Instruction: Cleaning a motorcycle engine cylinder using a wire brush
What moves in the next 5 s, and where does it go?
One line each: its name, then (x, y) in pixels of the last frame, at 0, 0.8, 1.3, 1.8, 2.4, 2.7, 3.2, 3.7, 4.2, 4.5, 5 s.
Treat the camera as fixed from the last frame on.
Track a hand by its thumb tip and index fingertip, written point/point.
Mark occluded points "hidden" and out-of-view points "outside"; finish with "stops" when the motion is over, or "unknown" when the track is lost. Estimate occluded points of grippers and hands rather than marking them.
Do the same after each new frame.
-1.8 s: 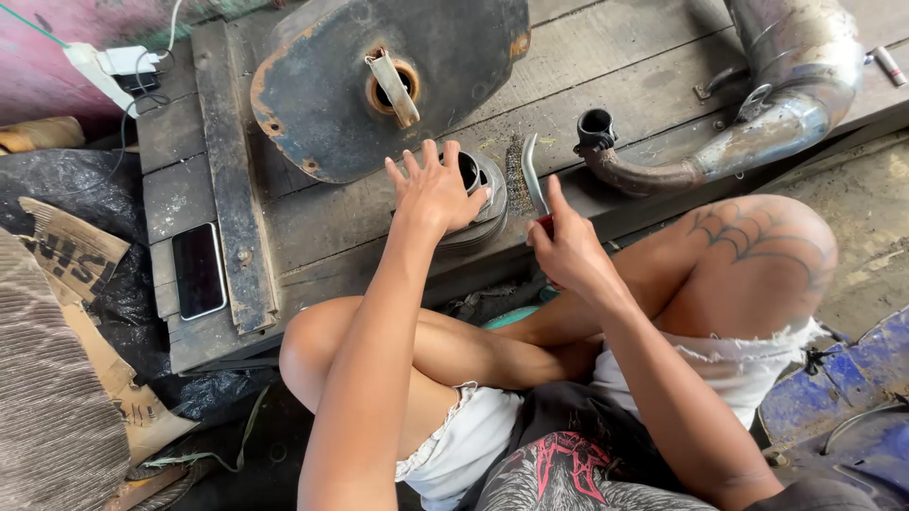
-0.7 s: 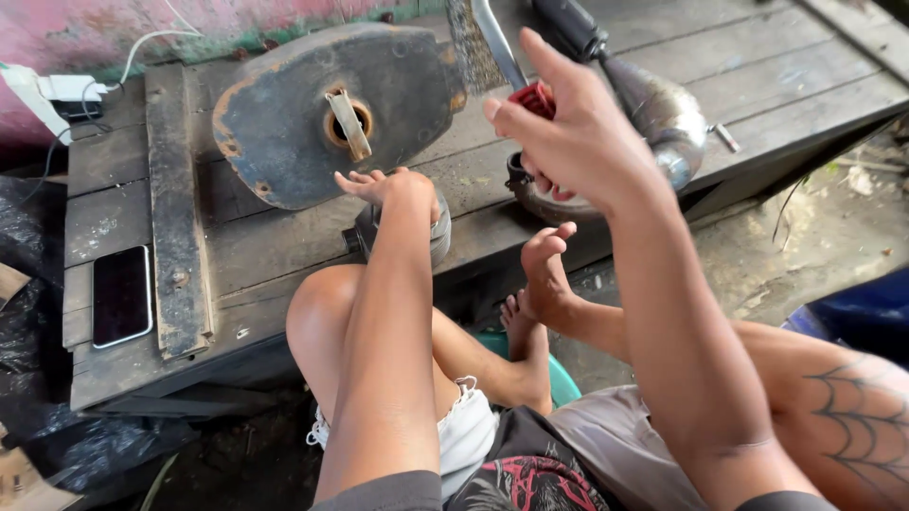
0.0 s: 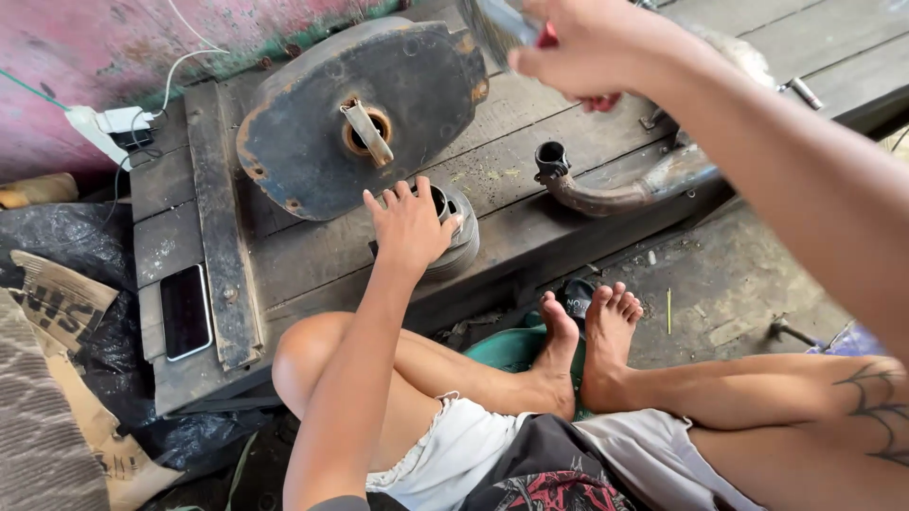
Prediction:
wire brush with red handle: (523, 31) (524, 203) (495, 217) (488, 225) (488, 242) (486, 240) (484, 235) (482, 233) (483, 245) stops
grey finned engine cylinder: (449, 233) (440, 228) (437, 223) stops
left hand: (455, 219)/(415, 191) (453, 214)/(440, 195) (438, 201)/(416, 195) (436, 203)/(417, 195) (435, 207)/(415, 198) (435, 206)/(414, 198) (434, 208)/(414, 200) (445, 220)/(425, 198) (439, 209)/(432, 194) (437, 207)/(430, 190) (432, 202)/(423, 189)
right hand: (525, 60)/(542, 71) (535, 210)/(530, 209) (506, 232)/(504, 209) (495, 245)/(494, 217) (492, 261)/(497, 229) (487, 262)/(496, 226) (478, 262)/(493, 220) (465, 274)/(493, 220) (467, 286)/(494, 229) stops

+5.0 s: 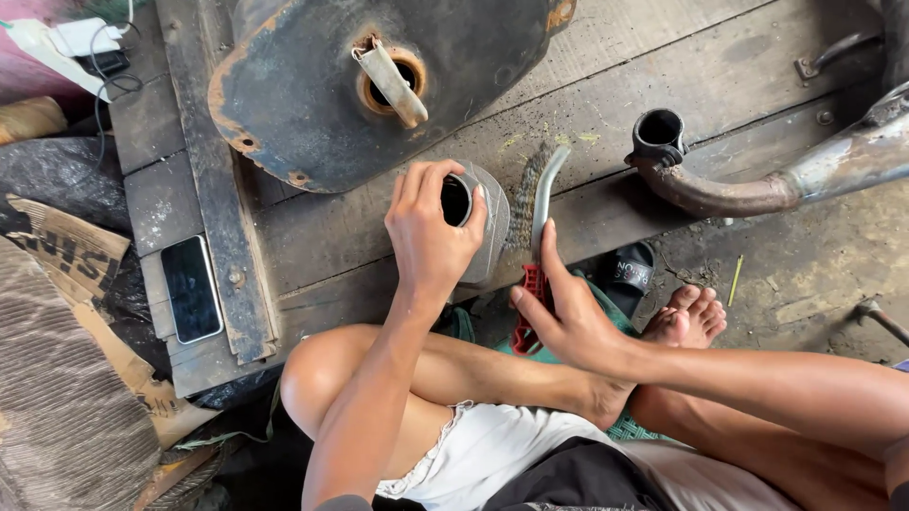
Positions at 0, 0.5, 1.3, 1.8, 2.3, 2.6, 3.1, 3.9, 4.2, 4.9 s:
wire brush with red handle: (537, 244) (531, 256) (527, 263) (531, 271) (543, 237) (541, 225) (540, 228) (535, 213) (529, 265) (533, 210)
right hand: (516, 302)/(548, 224) (514, 321)/(544, 239) (506, 328)/(538, 241) (522, 334)/(544, 249) (542, 278)/(558, 216) (536, 273)/(556, 205) (528, 297)/(551, 217) (521, 277)/(541, 200) (514, 321)/(543, 248) (517, 272)/(537, 194)

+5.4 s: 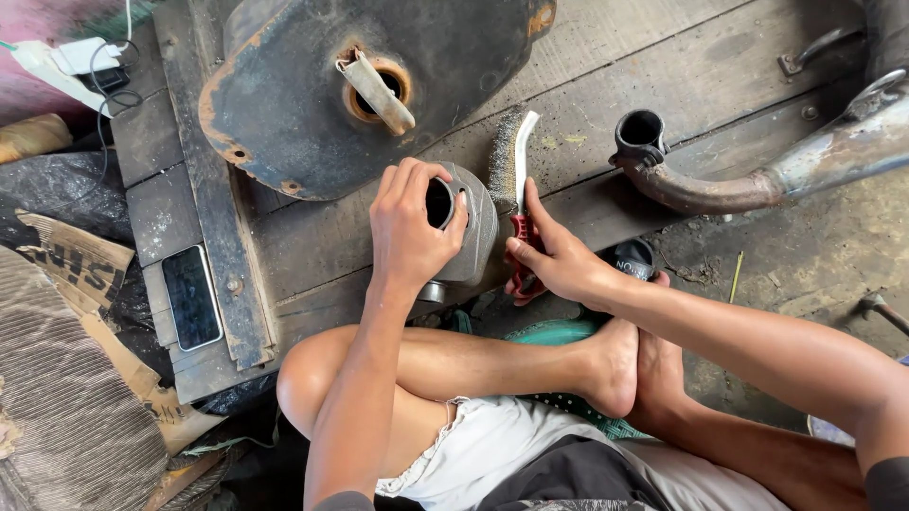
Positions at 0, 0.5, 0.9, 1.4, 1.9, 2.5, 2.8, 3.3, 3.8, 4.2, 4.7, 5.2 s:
wire brush with red handle: (518, 203) (522, 213) (518, 197) (520, 219) (517, 216) (512, 199) (511, 205) (508, 192) (512, 206) (516, 235) (513, 241) (504, 216)
right hand: (514, 241)/(529, 183) (508, 276)/(529, 200) (510, 251)/(529, 179) (509, 279)/(526, 196) (505, 275)/(522, 192) (507, 258)/(520, 180) (510, 266)/(518, 185) (501, 257)/(517, 173) (505, 271)/(518, 187) (510, 300)/(521, 208) (506, 302)/(521, 214) (498, 276)/(509, 196)

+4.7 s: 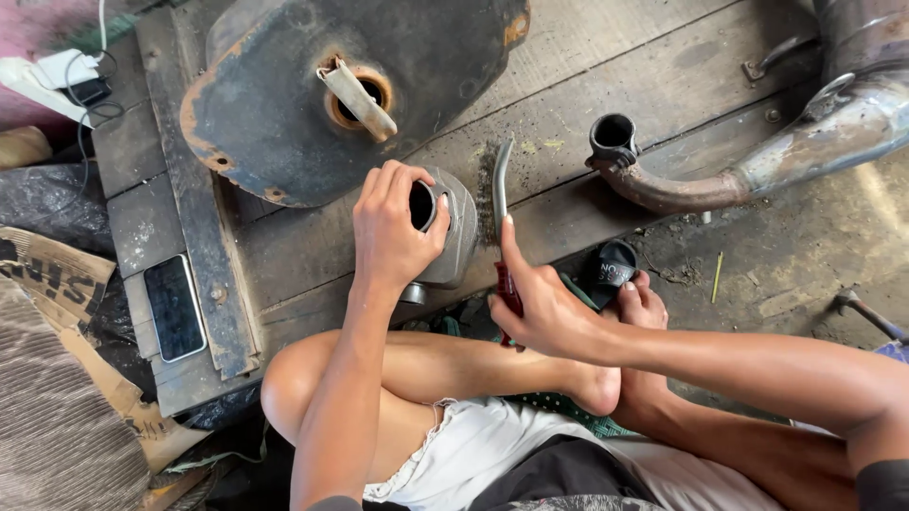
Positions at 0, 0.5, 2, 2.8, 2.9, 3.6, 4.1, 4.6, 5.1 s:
wire brush with red handle: (500, 236) (491, 212) (517, 243) (520, 237) (521, 231) (507, 218) (533, 284) (505, 222) (504, 225)
left hand: (441, 196)/(430, 186) (440, 198)/(428, 187) (464, 210)/(452, 179) (457, 232)/(428, 187) (452, 240)/(428, 190) (446, 215)/(440, 202) stops
right hand: (495, 296)/(507, 210) (487, 271)/(496, 192) (504, 302)/(517, 231) (527, 266)/(513, 216) (522, 250)/(516, 201) (510, 221)/(499, 189) (539, 291)/(521, 251) (502, 231)/(493, 196) (505, 233)/(495, 202)

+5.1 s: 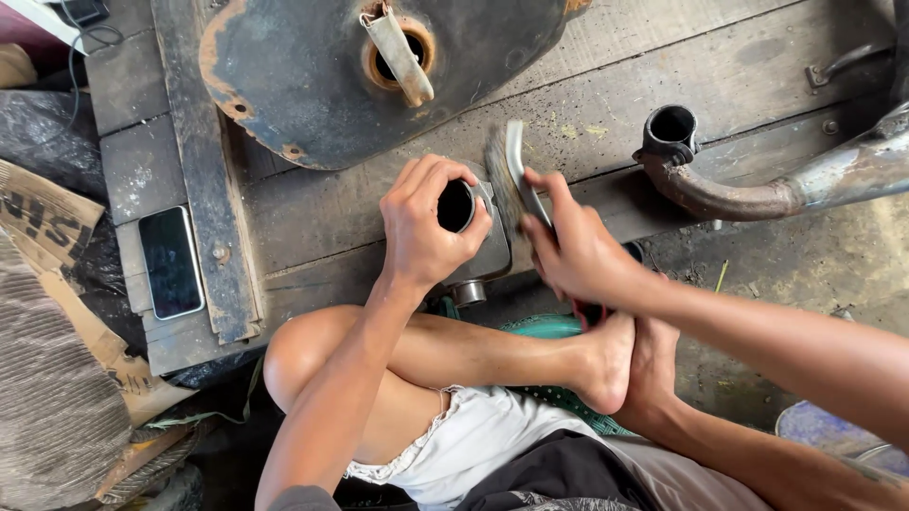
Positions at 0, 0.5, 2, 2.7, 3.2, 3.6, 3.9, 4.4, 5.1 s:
wire brush with red handle: (537, 213) (586, 285) (540, 242) (544, 239) (543, 247) (545, 233) (544, 214) (542, 236) (561, 284)
left hand: (477, 197)/(472, 187) (476, 192)/(473, 183) (467, 184)/(464, 176) (461, 177)/(456, 168) stops
right hand: (537, 223)/(529, 187) (586, 299)/(575, 252) (537, 263)/(541, 205) (542, 246)/(549, 197) (540, 249)/(554, 201) (540, 236)/(550, 188) (538, 220)/(546, 173) (540, 246)/(541, 193) (558, 315)/(559, 260)

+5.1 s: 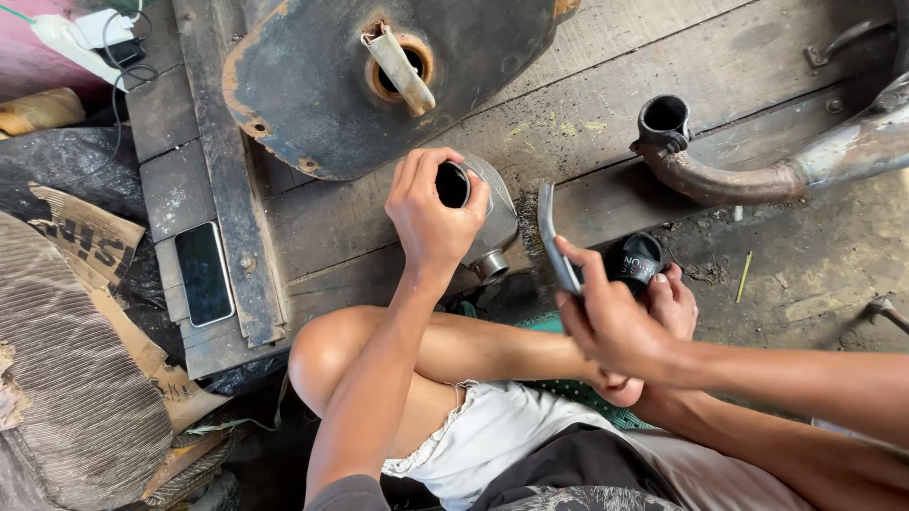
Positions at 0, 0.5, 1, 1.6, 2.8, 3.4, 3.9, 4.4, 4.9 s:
wire brush with red handle: (568, 278) (603, 243) (596, 247) (603, 243) (587, 259) (623, 231) (615, 240) (533, 292) (541, 260)
right hand: (567, 309)/(565, 255) (631, 266)/(597, 230) (638, 253)/(579, 231) (656, 249)/(586, 229) (630, 261)/(560, 237) (653, 242)/(585, 214) (618, 251)/(608, 259) (536, 276)/(524, 275) (540, 255)/(526, 261)

